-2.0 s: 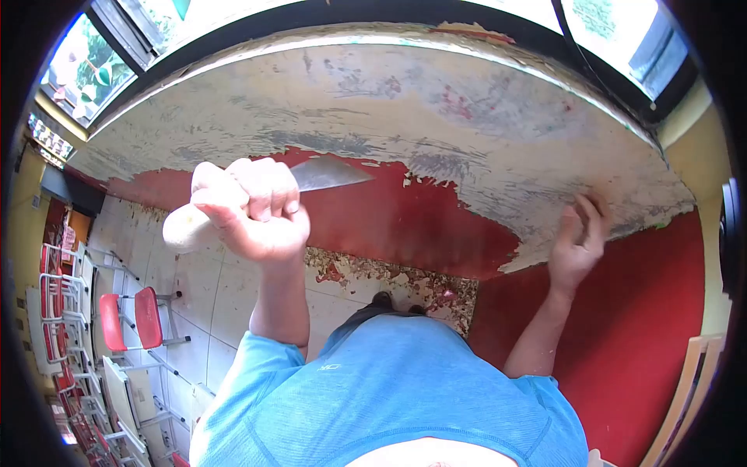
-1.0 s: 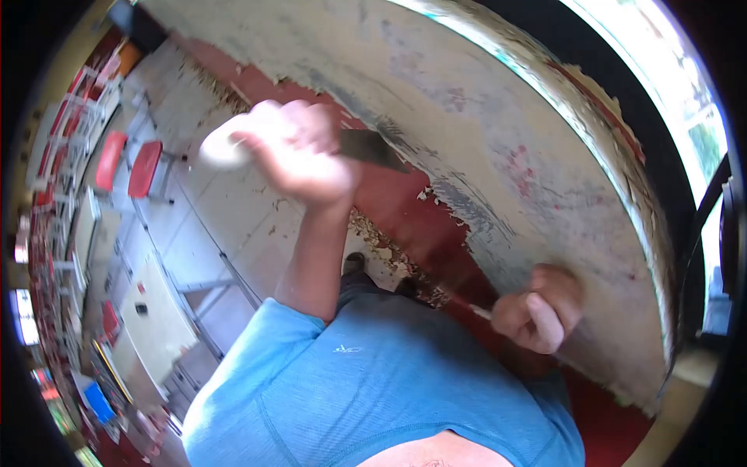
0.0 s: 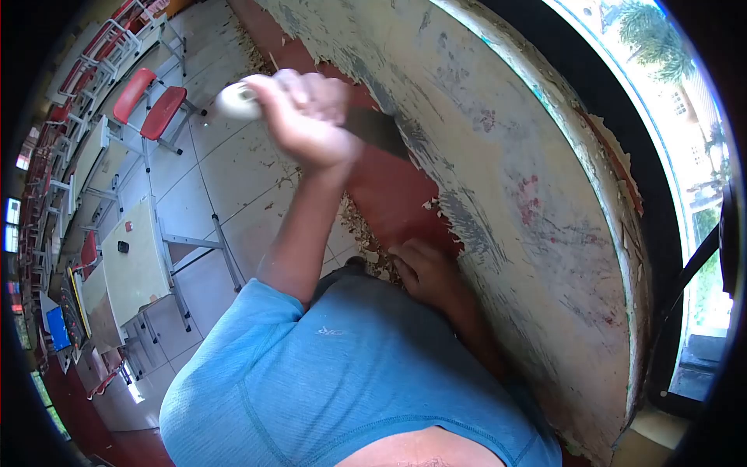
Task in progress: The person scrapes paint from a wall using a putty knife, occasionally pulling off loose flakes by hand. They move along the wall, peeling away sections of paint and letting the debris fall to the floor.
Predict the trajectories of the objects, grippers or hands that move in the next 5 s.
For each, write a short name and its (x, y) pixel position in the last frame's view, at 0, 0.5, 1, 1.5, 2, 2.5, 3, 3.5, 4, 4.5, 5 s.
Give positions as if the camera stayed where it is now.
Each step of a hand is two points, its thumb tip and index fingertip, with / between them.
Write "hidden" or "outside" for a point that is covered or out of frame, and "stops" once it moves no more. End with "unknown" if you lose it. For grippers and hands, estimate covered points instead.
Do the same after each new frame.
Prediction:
putty knife with white handle: (315, 117) (315, 129) (375, 133) (340, 149) (431, 288) (416, 238) (387, 230) (389, 220) (387, 221) (384, 229) (376, 211)
left hand: (239, 89)/(306, 104) (224, 100)/(292, 114) (289, 96)/(328, 123) (278, 110)/(331, 124) (440, 315)/(451, 305) (377, 154)/(368, 102) (414, 170)/(416, 82) stops
right hand: (401, 262)/(397, 250) (407, 280)/(402, 268) (412, 284)/(408, 270) (408, 287)/(403, 272) (404, 322)/(442, 298) (363, 345)/(382, 311) (407, 237)/(401, 247) (393, 236)/(389, 257) (387, 245)/(391, 259) (379, 236)/(389, 245) (369, 222)/(374, 243)

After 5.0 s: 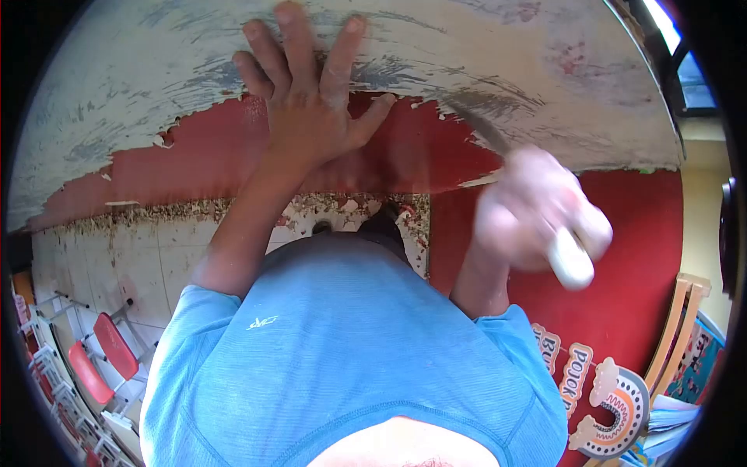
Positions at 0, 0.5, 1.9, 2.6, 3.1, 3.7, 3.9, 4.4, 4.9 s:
putty knife with white handle: (522, 177) (523, 186) (502, 174) (515, 176) (499, 173) (497, 179) (487, 171) (485, 176) (483, 168)
left hand: (389, 99)/(370, 23) (394, 104)/(354, 19) (396, 104)/(354, 15) outside outside outside outside outside outside
right hand: (558, 196)/(548, 202) (559, 193)/(557, 201) (500, 150)/(505, 164) (565, 178)/(561, 187) (522, 166)/(523, 175) (530, 165)/(530, 176) (522, 163)/(522, 176) (532, 184)/(504, 206) (527, 178)/(522, 189)

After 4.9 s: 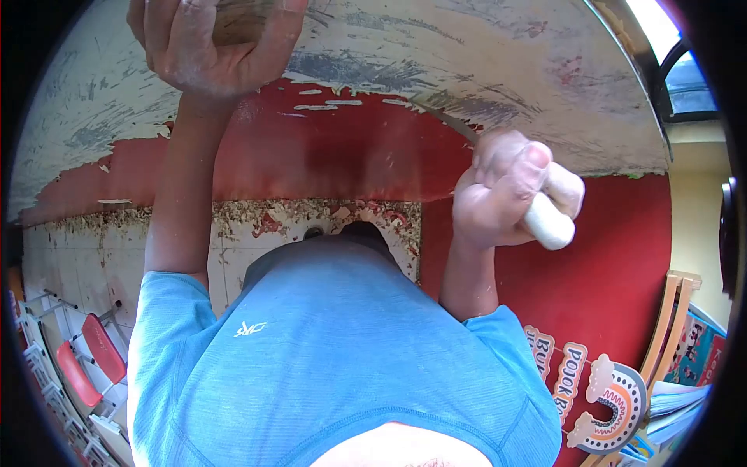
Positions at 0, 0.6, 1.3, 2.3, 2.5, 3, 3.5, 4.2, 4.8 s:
putty knife with white handle: (496, 161) (510, 160) (556, 195) (570, 195) (558, 204) (567, 201) (559, 196) (556, 194) (523, 179)
left hand: outside outside (251, 5)/outside (314, 1)/outside outside outside outside outside outside
right hand: (535, 169)/(529, 180) (533, 159)/(527, 170) (576, 187)/(569, 181) (591, 195)/(577, 201) (575, 185)/(558, 199) (589, 204)/(575, 210) (574, 192)/(573, 205) (557, 173)/(551, 186) (532, 167)/(516, 176)

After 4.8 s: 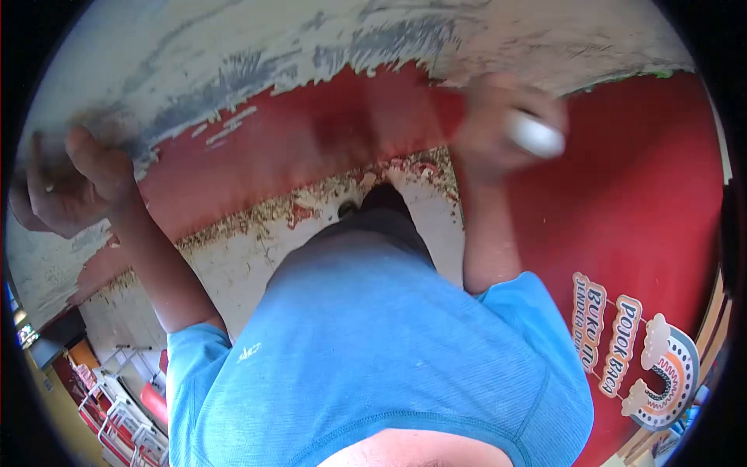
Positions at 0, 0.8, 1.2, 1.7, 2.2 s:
putty knife with white handle: (496, 114) (551, 144) (474, 124) (488, 129) (500, 192)
right hand: (501, 93)/(487, 111) (542, 113)/(545, 129) (483, 106)/(486, 120) (479, 94)/(487, 106) (489, 194)/(494, 195)

